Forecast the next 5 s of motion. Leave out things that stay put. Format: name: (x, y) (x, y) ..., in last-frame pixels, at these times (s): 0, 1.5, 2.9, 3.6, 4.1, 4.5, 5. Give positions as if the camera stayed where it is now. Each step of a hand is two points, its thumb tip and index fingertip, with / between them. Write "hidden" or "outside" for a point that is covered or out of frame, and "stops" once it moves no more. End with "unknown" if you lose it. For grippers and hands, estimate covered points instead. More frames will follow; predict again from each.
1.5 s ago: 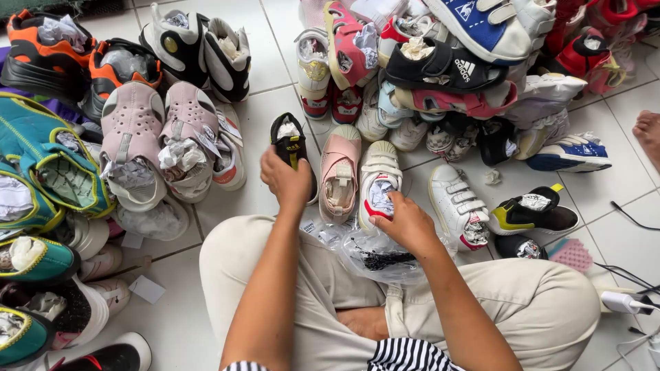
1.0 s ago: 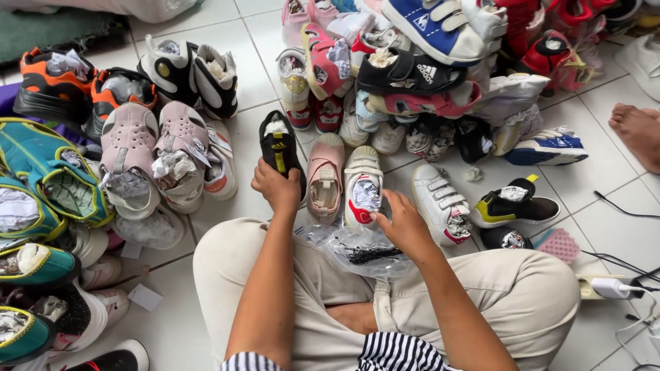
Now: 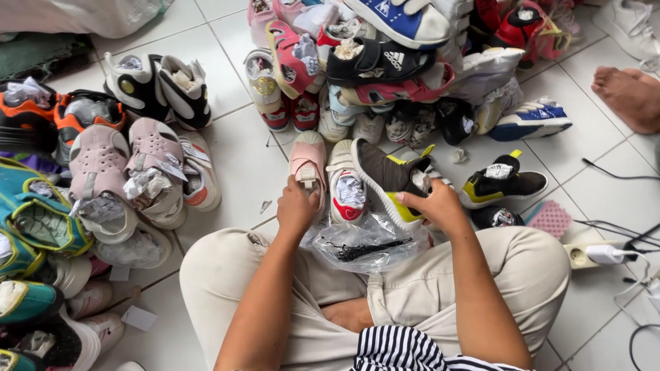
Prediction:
black slip-on shoe with yellow trim: (502, 184) (502, 184) (502, 184) (502, 184) (484, 159) (477, 150) (485, 174)
black sandal with white logo: (497, 218) (497, 218) (497, 218) (497, 218) (497, 218) (497, 218) (479, 217)
left hand: (317, 194)/(291, 178) (293, 199)/(284, 179) (347, 223)/(339, 208) (339, 226)/(331, 213) (345, 222)/(337, 211) stops
right hand: (399, 195)/(423, 189) (374, 200)/(382, 185) (429, 201)/(434, 189) (452, 179)/(467, 174) (463, 169)/(474, 165) (449, 183)/(451, 173) (489, 235)/(493, 220)

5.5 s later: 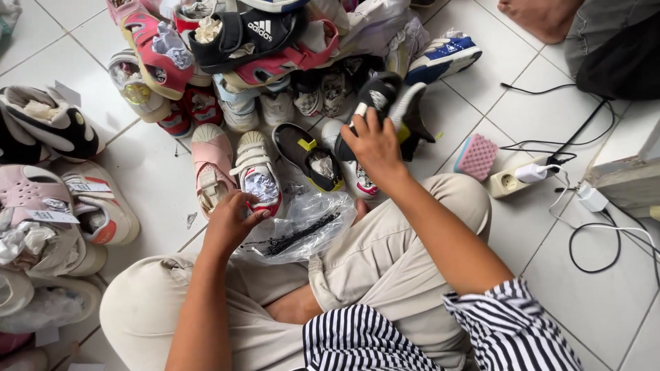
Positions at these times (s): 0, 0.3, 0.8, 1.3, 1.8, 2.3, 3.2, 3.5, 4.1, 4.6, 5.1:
black slip-on shoe with yellow trim: (411, 118) (411, 118) (411, 118) (411, 118) (411, 118) (411, 118) (411, 118) (411, 118) (405, 125) (401, 120) (320, 144)
pink cross-strap shoe: (213, 168) (213, 168) (213, 168) (213, 168) (213, 168) (213, 168) (216, 180) (218, 184) (217, 188) (195, 190) (188, 194)
white velcro sneaker with red heart: (258, 173) (255, 177) (252, 178) (252, 178) (252, 178) (255, 175) (170, 129) (176, 129) (182, 132) stops
black sandal with white logo: (372, 105) (360, 113) (350, 115) stops
clear plastic bag of black fasteners: (302, 229) (302, 229) (302, 229) (308, 235) (318, 232) (309, 238) stops
left hand: (269, 214)/(256, 202) (268, 216)/(256, 204) (246, 203)/(239, 195) (275, 252)/(259, 236) (283, 244)/(270, 239) (259, 208)/(253, 207) (214, 181)/(197, 181) (210, 183)/(197, 182) (201, 197)/(196, 188) (174, 195)/(164, 185) (235, 192)/(241, 177)
right hand: (356, 126)/(349, 130) (344, 139)/(333, 133) (321, 191)/(330, 175) (323, 217)/(321, 209) (332, 163)/(339, 169) (268, 186)/(284, 171) (219, 129)/(207, 118) (236, 144)/(223, 131) (429, 137)/(419, 125) (430, 125)/(433, 118) (354, 112)/(344, 117)

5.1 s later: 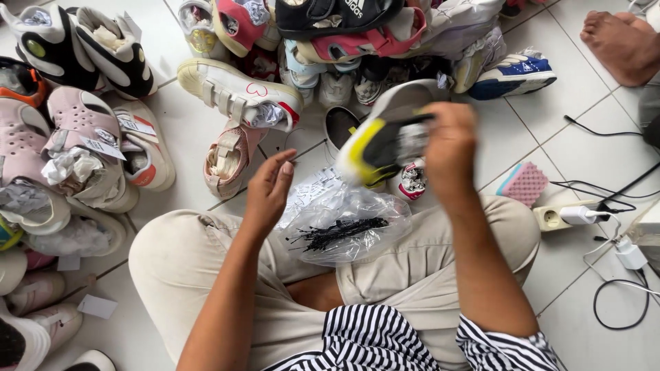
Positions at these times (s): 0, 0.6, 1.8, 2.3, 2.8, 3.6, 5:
black slip-on shoe with yellow trim: (390, 137) (295, 175) (296, 150) stops
clear plastic bag of black fasteners: (344, 227) (344, 227) (327, 219) (347, 225) (336, 219) (336, 216) (341, 215)
left hand: (288, 166)/(296, 153) (296, 173)/(281, 178) (277, 176)/(271, 158) (337, 211)/(322, 194) (305, 183)/(293, 179) (307, 189)/(297, 182) (309, 190)/(304, 168)
right hand: (435, 112)/(422, 115) (303, 152)/(296, 133) (351, 191)/(352, 191) (360, 242)/(364, 210) (356, 236)/(350, 241) (341, 219)/(336, 213) (343, 230)/(340, 212)

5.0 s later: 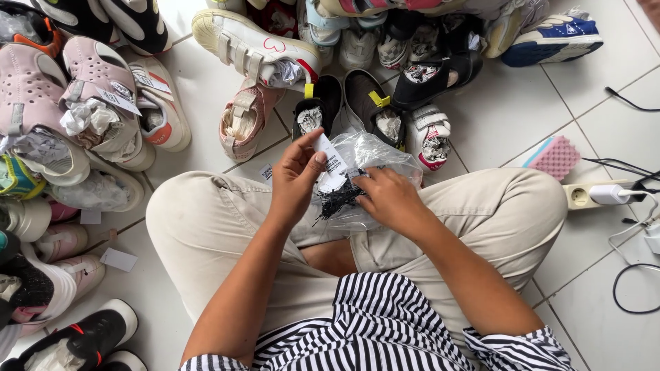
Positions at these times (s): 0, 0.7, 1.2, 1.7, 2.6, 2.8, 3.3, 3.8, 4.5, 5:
small white printed tag: (330, 156) (359, 179) (338, 172) (335, 168) (329, 161) (333, 161) (372, 187) (348, 181) (368, 190) (355, 188)
thin black string fastener: hidden hidden hidden hidden (384, 169) (397, 163) (403, 168) (433, 142) (428, 133) (368, 178)
left hand: (325, 154)/(321, 131) (365, 187)/(363, 172) (340, 162)/(337, 163) (329, 161)/(327, 160) (327, 164)/(327, 162) (334, 162)/(334, 162) (371, 187)/(371, 189) (348, 174)/(350, 180) (366, 190)/(368, 192) (360, 179)/(365, 180)
right hand: (357, 199)/(355, 181) (372, 163)/(367, 161) (371, 189)/(361, 188) (356, 179)/(373, 188) (379, 168)/(378, 165) (405, 154)/(403, 155) (414, 153)/(411, 154) (444, 130)/(443, 129) (429, 137)/(447, 125) (366, 174)/(362, 172)

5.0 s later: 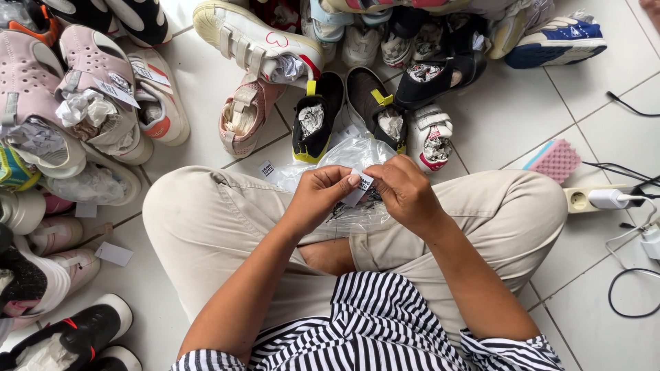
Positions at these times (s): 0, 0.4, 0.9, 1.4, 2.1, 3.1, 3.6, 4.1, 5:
small white printed tag: (357, 188) (348, 174) (357, 179) (360, 179) (357, 180) (356, 180) (359, 189) (361, 194) (400, 106)
thin black string fastener: (370, 178) (377, 165) (374, 179) (364, 170) (361, 170) (361, 171) (369, 179) (367, 182) (412, 102)
left hand: (362, 178)/(367, 180) (348, 170)/(355, 153) (352, 176)/(358, 162) (353, 175)/(358, 168) (351, 174)/(350, 172) (350, 167)/(360, 165) (356, 172)/(358, 175) (361, 178)/(360, 181) (399, 103)/(397, 102)
right hand: (369, 174)/(365, 171) (377, 163)/(379, 161) (368, 169)/(371, 170) (369, 172)/(370, 174) (367, 171)/(367, 173) (364, 173)/(363, 171) (368, 176)/(366, 172) (366, 179)/(365, 177) (414, 106)/(410, 97)

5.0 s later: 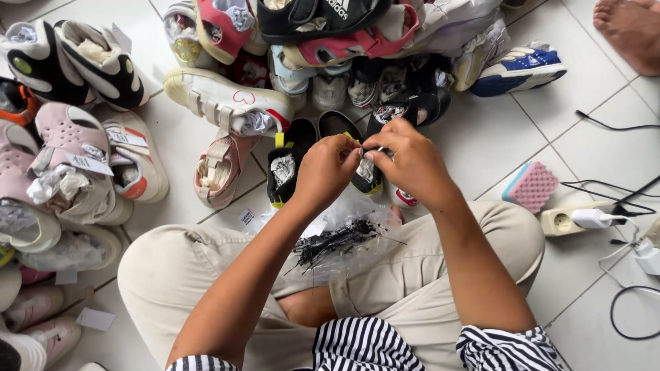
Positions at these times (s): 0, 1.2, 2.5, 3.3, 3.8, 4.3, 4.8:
thin black string fastener: (370, 150) (352, 143) (354, 131) stops
left hand: (358, 152)/(357, 151) (347, 143)/(349, 141) (346, 132)/(346, 126) (352, 133)/(350, 129) (350, 138)/(350, 132) (349, 136)/(350, 134) (351, 136)/(351, 139)
right hand: (372, 155)/(367, 146) (360, 138)/(365, 141) (371, 124)/(363, 107) (358, 122)/(359, 117) (352, 127)/(350, 121) (351, 129)/(347, 125) (356, 130)/(351, 130)

